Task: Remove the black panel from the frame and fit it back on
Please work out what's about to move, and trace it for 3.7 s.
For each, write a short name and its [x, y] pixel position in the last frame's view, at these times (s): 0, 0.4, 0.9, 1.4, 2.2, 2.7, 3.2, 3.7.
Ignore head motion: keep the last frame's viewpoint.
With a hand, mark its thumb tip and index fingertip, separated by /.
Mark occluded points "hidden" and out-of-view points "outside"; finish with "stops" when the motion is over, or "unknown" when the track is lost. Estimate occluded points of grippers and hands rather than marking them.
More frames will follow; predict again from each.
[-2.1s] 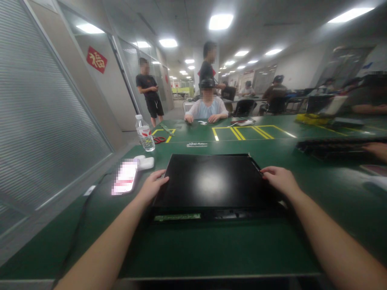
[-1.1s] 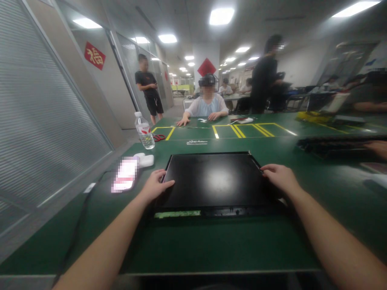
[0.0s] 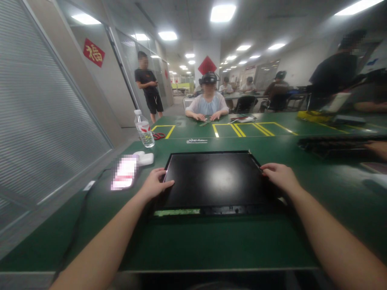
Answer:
left hand: [174, 181]/[169, 175] [174, 181]/[169, 175] [173, 181]/[169, 172] [166, 179]/[164, 175] [164, 172]/[163, 166] [170, 172]/[164, 163] [166, 175]/[167, 165] [166, 172]/[167, 164]

